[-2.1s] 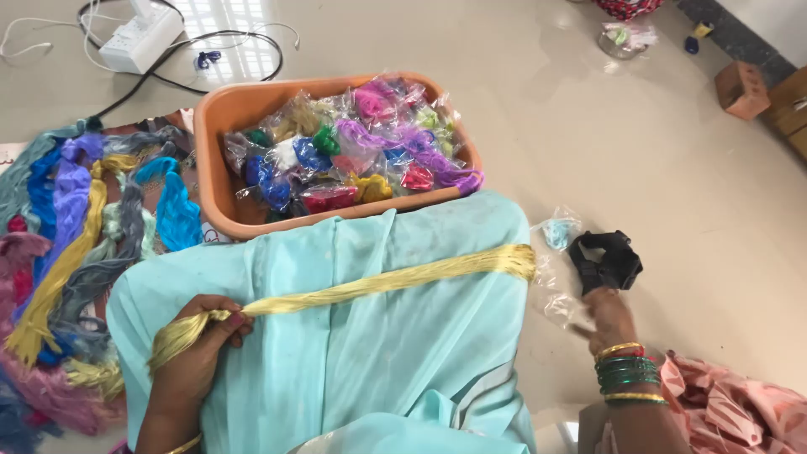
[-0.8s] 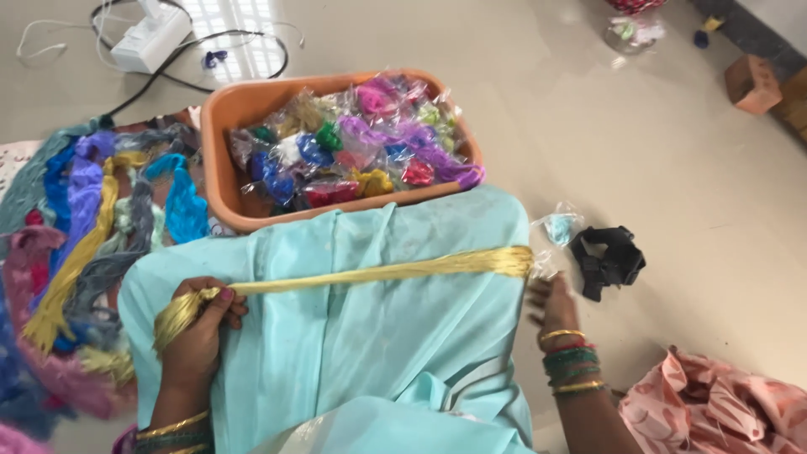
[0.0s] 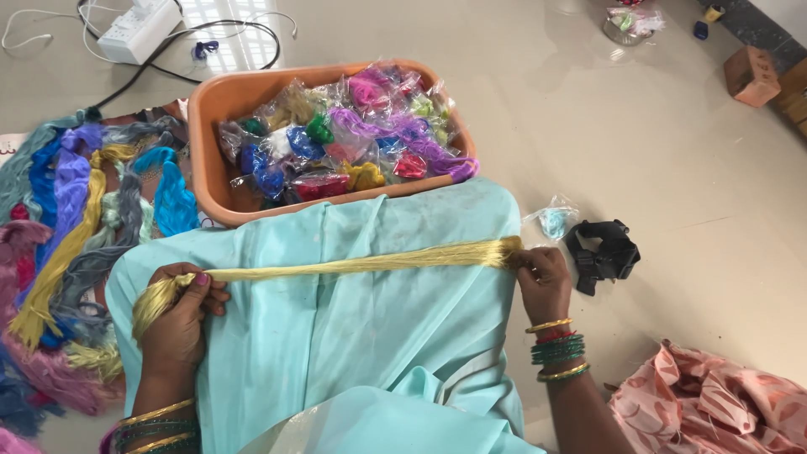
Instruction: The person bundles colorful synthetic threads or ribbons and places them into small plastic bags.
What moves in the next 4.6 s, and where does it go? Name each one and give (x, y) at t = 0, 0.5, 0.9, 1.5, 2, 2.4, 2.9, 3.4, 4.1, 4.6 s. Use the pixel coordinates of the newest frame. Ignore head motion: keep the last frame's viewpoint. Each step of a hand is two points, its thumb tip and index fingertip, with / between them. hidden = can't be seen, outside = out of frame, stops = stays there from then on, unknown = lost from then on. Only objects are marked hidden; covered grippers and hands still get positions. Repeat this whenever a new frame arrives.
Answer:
pale yellow thread bundle: (338, 266) (334, 270) (349, 265) (352, 266) (352, 269) (423, 260) (387, 271) (355, 275) (368, 257) (339, 278)
left hand: (203, 273)/(198, 271) (207, 278)/(201, 274) (228, 281)/(224, 277) (235, 283)/(233, 279) (222, 282)/(220, 277) (384, 331)/(380, 314) (250, 280)/(242, 277) (261, 287)/(257, 278) (212, 275)/(207, 270) (189, 279)/(184, 274)
right hand: (523, 265)/(519, 253) (528, 279)/(520, 268) (542, 240)/(550, 248) (523, 264)/(535, 249) (553, 278)/(551, 254) (387, 342)/(386, 245) (590, 263)/(568, 252) (370, 265)/(355, 234) (568, 241)/(541, 231) (560, 291)/(561, 265)

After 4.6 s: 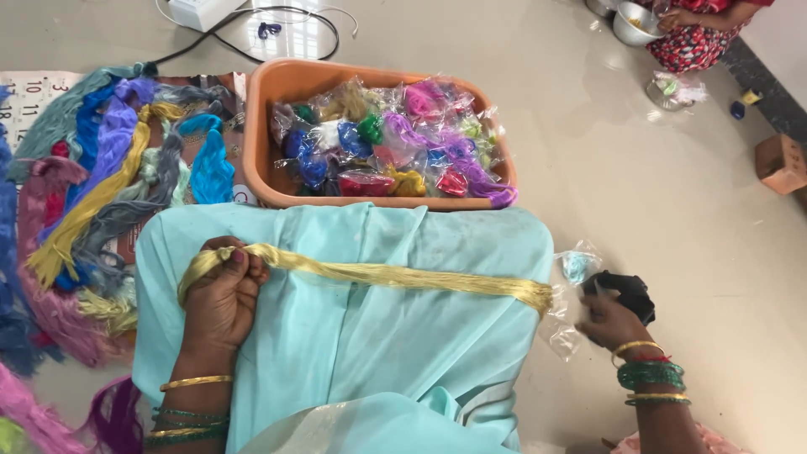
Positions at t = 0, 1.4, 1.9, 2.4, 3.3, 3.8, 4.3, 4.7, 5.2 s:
pale yellow thread bundle: (378, 275) (395, 273) (412, 266) (410, 269) (391, 250) (393, 275) (370, 258) (430, 274) (397, 273)
left hand: (238, 250)/(233, 243) (275, 264)/(268, 256) (288, 260)/(282, 254) (274, 261)/(268, 254) (267, 256)/(258, 251) (276, 260)/(270, 252) (268, 261)/(259, 253) (271, 262)/(261, 255) (271, 252)/(265, 245)
right hand: (580, 326)/(584, 301) (568, 255)/(550, 229) (388, 258)/(368, 250) (601, 282)/(590, 265) (557, 246)/(534, 235) (520, 258)/(506, 221) (379, 273)/(385, 264) (615, 286)/(607, 283) (414, 242)/(409, 218)

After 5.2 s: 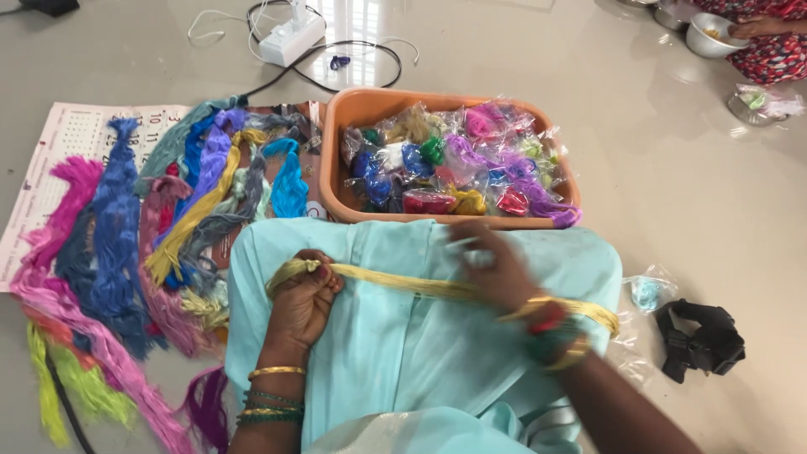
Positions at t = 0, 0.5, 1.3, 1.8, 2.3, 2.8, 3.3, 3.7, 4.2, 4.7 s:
pale yellow thread bundle: (441, 289) (445, 274) (449, 292) (441, 271) (421, 294) (418, 271) (429, 290) (436, 292) (426, 267) (433, 299)
left hand: (324, 267)/(319, 260) (319, 264)/(312, 261) (325, 273)/(320, 264) (309, 268)/(303, 264) (307, 268)/(303, 265) (308, 272)/(304, 267) (308, 270)/(305, 267) (320, 280)/(316, 274) (315, 284)/(308, 279) (318, 285)/(309, 278)
right hand: (458, 259)/(452, 235) (528, 292)/(526, 289) (347, 298)/(332, 246) (647, 271)/(625, 247) (498, 278)/(512, 226) (463, 276)/(445, 267) (651, 303)/(647, 279) (383, 268)/(372, 260) (535, 256)/(523, 253) (648, 281)/(651, 247)

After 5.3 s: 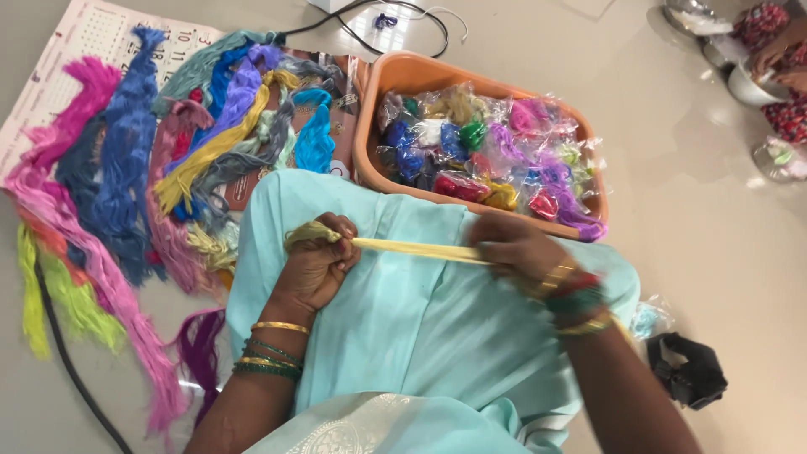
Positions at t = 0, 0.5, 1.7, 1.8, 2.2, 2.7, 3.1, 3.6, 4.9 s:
pale yellow thread bundle: (454, 253) (467, 276) (460, 267) (463, 272) (479, 281) (482, 276) (473, 283) (453, 248) (461, 261)
right hand: (481, 254)/(469, 245) (640, 295)/(628, 280) (659, 351)/(649, 317) (658, 314)/(648, 279) (402, 266)/(384, 231) (679, 319)/(663, 291) (637, 278)/(628, 248) (475, 253)/(453, 240) (452, 261)/(433, 248)

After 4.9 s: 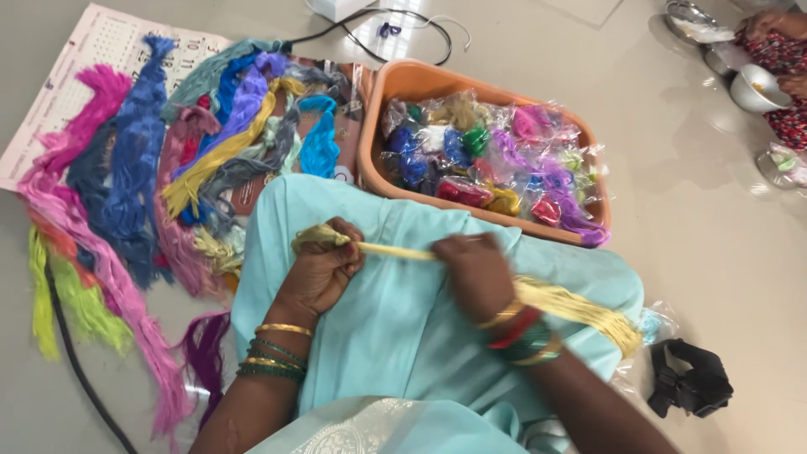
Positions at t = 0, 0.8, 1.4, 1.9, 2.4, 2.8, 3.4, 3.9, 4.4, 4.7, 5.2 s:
pale yellow thread bundle: (460, 264) (461, 290) (463, 258) (465, 285) (460, 285) (460, 291) (470, 264) (459, 287) (476, 291) (465, 269) (466, 287)
left hand: (355, 247)/(349, 242) (366, 253)/(362, 243) (360, 247)/(355, 240) (376, 258)/(368, 251) (366, 257)/(363, 244) (362, 250)/(358, 243) (357, 240)/(350, 233) (354, 251)/(348, 241) stops
right hand: (452, 263)/(433, 250) (584, 271)/(580, 247) (591, 273)/(563, 250) (628, 338)/(636, 319) (615, 380)/(639, 371) (659, 295)/(667, 283) (543, 289)/(553, 282) (673, 330)/(658, 304) (403, 263)/(389, 241) (621, 303)/(604, 281) (631, 306)/(621, 285)

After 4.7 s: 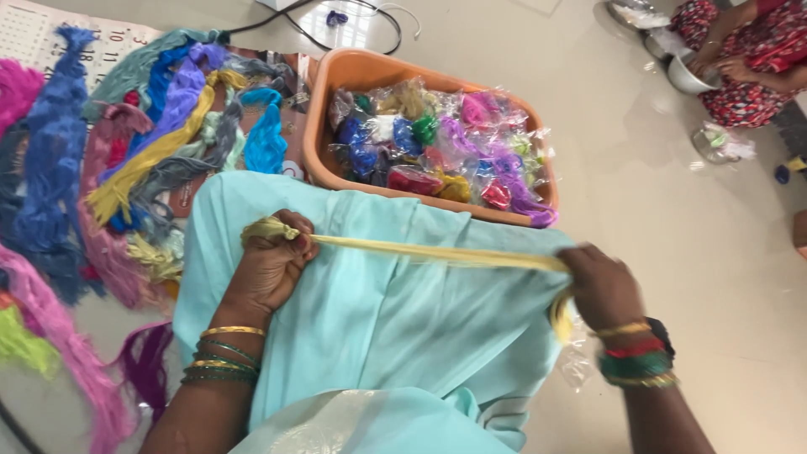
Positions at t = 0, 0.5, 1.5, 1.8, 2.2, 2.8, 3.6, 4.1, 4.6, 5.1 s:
pale yellow thread bundle: (426, 252) (428, 271) (426, 275) (424, 275) (429, 256) (417, 266) (397, 241) (381, 253) (401, 251) (359, 256)
left hand: (305, 238)/(296, 231) (311, 238)/(302, 229) (311, 239)/(303, 232) (311, 243)/(306, 236) (306, 240)/(296, 232) (304, 238)/(297, 229) (255, 216)/(254, 207) (240, 230)/(227, 238) (317, 232)/(334, 198) (554, 283)/(541, 295)
right hand: (575, 275)/(559, 255) (585, 277)/(575, 258) (648, 330)/(635, 325) (489, 257)/(485, 233) (402, 243)/(385, 227) (611, 353)/(605, 325) (467, 256)/(456, 268) (560, 288)/(552, 298) (572, 300)/(564, 298) (577, 303)/(574, 289)

